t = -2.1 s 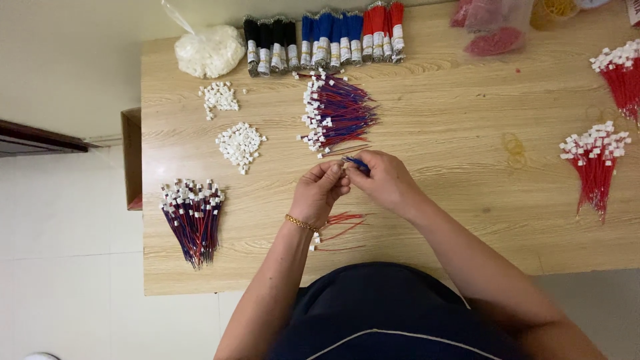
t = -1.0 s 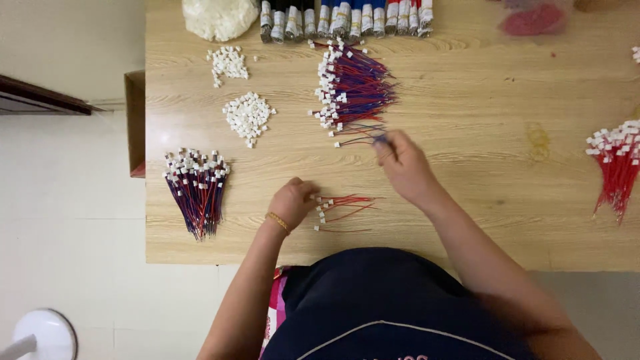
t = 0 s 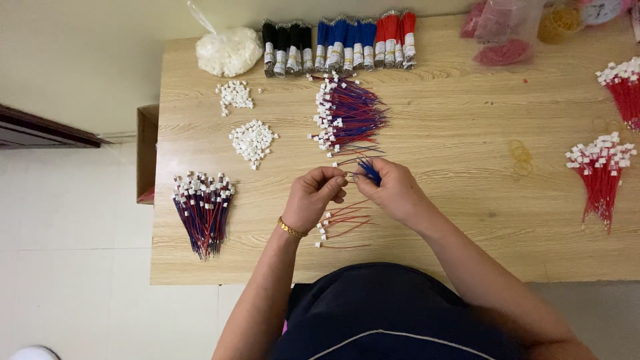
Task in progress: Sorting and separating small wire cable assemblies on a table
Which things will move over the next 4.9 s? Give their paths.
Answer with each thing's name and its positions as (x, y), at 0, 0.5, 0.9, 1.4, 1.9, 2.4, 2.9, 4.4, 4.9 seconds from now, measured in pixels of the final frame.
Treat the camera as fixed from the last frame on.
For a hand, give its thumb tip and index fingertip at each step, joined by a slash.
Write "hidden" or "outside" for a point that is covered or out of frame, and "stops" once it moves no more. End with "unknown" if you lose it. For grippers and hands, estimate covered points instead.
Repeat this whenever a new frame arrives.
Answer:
bunch of blue wires: (370, 172) (369, 167) (367, 169) (385, 142) (379, 153) (370, 173) (370, 173) (362, 165) (367, 157)
red wire with white connector: (353, 176) (354, 173) (354, 173) (361, 153) (355, 161) (355, 161) (355, 161) hidden hidden
red wire with white connector: hidden hidden hidden hidden (338, 214) (349, 181) (356, 177) (355, 171) (357, 162)
left hand: (341, 180)/(343, 174) (338, 170)/(345, 167) (341, 171)/(347, 168) (341, 156)/(344, 154) (321, 214)/(320, 207) (338, 187)/(339, 177) (346, 179)/(346, 174) (341, 172)/(345, 165) (346, 168)/(349, 162)
right hand: (356, 178)/(357, 176) (355, 174)/(360, 176) (354, 175)/(361, 171) (374, 143)/(375, 141) (375, 154)/(371, 154) (357, 179)/(357, 176) (356, 179)/(357, 174) (354, 167)/(356, 166) (364, 165)/(368, 171)

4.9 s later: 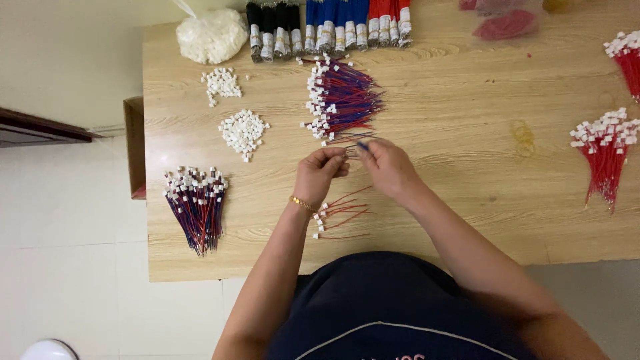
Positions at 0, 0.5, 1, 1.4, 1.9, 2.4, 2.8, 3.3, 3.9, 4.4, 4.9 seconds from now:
bunch of blue wires: (363, 147) (376, 149) (360, 161) (355, 169) (366, 168) (362, 169) (362, 169) (355, 167) (377, 139) (358, 137) (341, 141)
red wire with white connector: (348, 195) (351, 195) (341, 190) (354, 174) (352, 176) (349, 176) (350, 176) (350, 173) (348, 145) (336, 140) (336, 145)
left hand: (341, 158)/(344, 151) (327, 210)/(323, 200) (335, 196)/(334, 190) (347, 174)/(345, 170) (337, 178)/(339, 171) (333, 175)/(338, 168) (337, 176)/(340, 168) (336, 176)/(340, 169) (326, 152)/(329, 145) (321, 148)/(321, 142) (326, 148)/(328, 142)
right hand: (360, 156)/(365, 161) (375, 158)/(377, 157) (360, 167)/(359, 167) (357, 174)/(357, 172) (355, 174)/(359, 171) (351, 177)/(352, 171) (349, 177)/(352, 172) (346, 176)/(348, 172) (370, 139)/(368, 148) (346, 142)/(348, 134) (337, 146)/(338, 139)

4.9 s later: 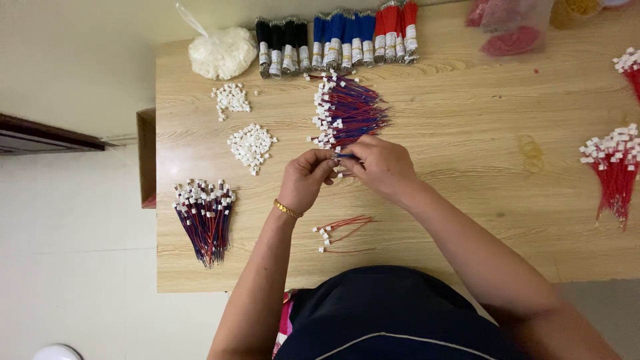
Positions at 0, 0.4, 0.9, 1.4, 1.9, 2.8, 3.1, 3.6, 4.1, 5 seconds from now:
bunch of blue wires: (348, 157) (356, 157) (363, 135) (384, 160) (366, 170) (371, 172) (367, 173) (366, 171) (365, 175) (362, 178)
red wire with white connector: (343, 161) (347, 163) (355, 151) (356, 164) hidden hidden hidden hidden hidden hidden
red wire with white connector: (340, 223) (340, 223) (340, 223) (342, 222) (343, 194) (363, 174) (372, 161) (361, 170) (353, 181) (355, 183)
left hand: (333, 163)/(334, 157) (336, 165)/(340, 158) (338, 160)/(338, 148) (319, 231)/(319, 223) (322, 193)/(323, 186) (337, 177)/(345, 171) (341, 180)/(341, 169) (336, 179)/(338, 169) (340, 180)/(339, 167) (341, 182)/(340, 171)
right hand: (344, 162)/(344, 154) (345, 166)/(350, 161) (363, 146)/(364, 145) (384, 167)/(380, 170) (362, 177)/(358, 173) (358, 179)/(365, 174) (356, 178)/(360, 174) (357, 179)/(363, 168) (360, 181)/(364, 173) (358, 183)/(363, 178)

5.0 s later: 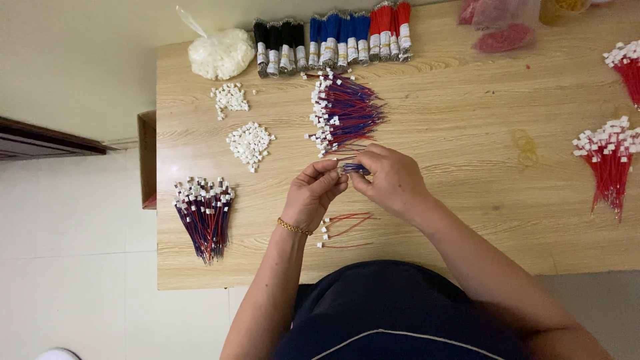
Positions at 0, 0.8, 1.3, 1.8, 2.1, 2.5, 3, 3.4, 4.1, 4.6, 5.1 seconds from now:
bunch of blue wires: (357, 169) (361, 166) (375, 133) (372, 161) (358, 166) (355, 173) (367, 174) (367, 168) (362, 169) (361, 166) (382, 136)
red wire with white connector: (349, 173) (350, 172) (356, 153) (353, 160) hidden hidden hidden hidden hidden hidden hidden
red wire with white connector: (346, 214) (346, 214) (346, 214) (347, 215) (352, 214) (358, 198) (353, 181) (349, 175) (352, 176) (353, 172) (358, 166)
left hand: (337, 175)/(336, 164) (338, 174)/(336, 164) (337, 156)/(335, 147) (331, 219)/(328, 215) (334, 215)/(333, 211) (339, 191)/(342, 183) (342, 179)/(342, 175) (335, 176)/(341, 168) (336, 176)/(342, 167) (342, 173)/(348, 165) (339, 207)/(336, 193)
right hand: (353, 174)/(357, 169) (349, 170)/(355, 167) (372, 140)/(367, 141) (369, 166)/(370, 168) (362, 172)/(359, 174) (357, 180)/(356, 179) (353, 180)/(352, 174) (353, 174)/(358, 170) (352, 175)/(357, 176) (351, 172)/(356, 171) (378, 143)/(375, 144)

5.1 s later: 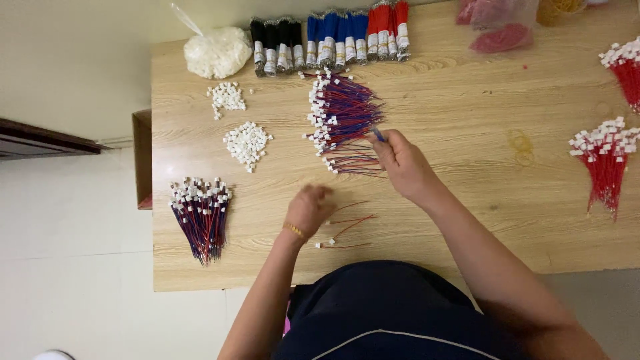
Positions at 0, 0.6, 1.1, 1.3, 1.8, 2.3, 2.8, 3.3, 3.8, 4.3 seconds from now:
bunch of blue wires: (380, 136) (356, 165) (356, 171) (363, 167) (362, 169) (361, 169) (360, 167) (380, 137) (366, 155) (353, 170)
red wire with white connector: (346, 206) (326, 203) (352, 179) (352, 178) (349, 172) (350, 173) (351, 172) (356, 170) (352, 171) hidden
red wire with white connector: (351, 220) (351, 220) (351, 220) (351, 220) (351, 220) (351, 220) (351, 220) (351, 220) (352, 216) (348, 176)
left hand: (337, 207)/(334, 193) (323, 207)/(323, 200) (343, 175)/(342, 172) (339, 174)/(343, 170) (335, 173)/(337, 162) (339, 174)/(339, 164) (342, 172)/(343, 163) (336, 178)/(335, 164) (330, 222)/(329, 217) (336, 173)/(339, 166)
right hand: (376, 144)/(373, 145) (356, 173)/(356, 172) (358, 180)/(356, 174) (357, 176)/(357, 172) (351, 173)/(355, 167) (350, 173)/(355, 171) (350, 174)/(354, 171) (372, 134)/(373, 138) (366, 162)/(363, 166) (359, 176)/(354, 170)

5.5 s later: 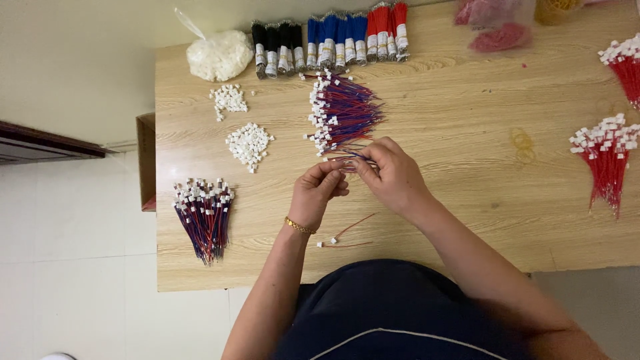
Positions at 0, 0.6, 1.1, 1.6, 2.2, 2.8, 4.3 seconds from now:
bunch of blue wires: (364, 159) (364, 167) (362, 167) (361, 168) (401, 127) (361, 175) (355, 165)
red wire with white connector: (353, 225) (353, 225) (353, 225) (353, 225) (353, 225) (349, 219) (349, 173)
left hand: (337, 172)/(342, 165) (336, 172)/(338, 164) (338, 173)/(340, 165) (341, 172)/(344, 165) (340, 193)/(337, 175) (336, 221)/(332, 218) (335, 173)/(337, 164)
right hand: (356, 164)/(360, 159) (353, 169)/(359, 169) (354, 172)/(360, 172) (350, 173)/(356, 172) (397, 128)/(390, 132) (364, 179)/(362, 176) (355, 173)/(357, 173)

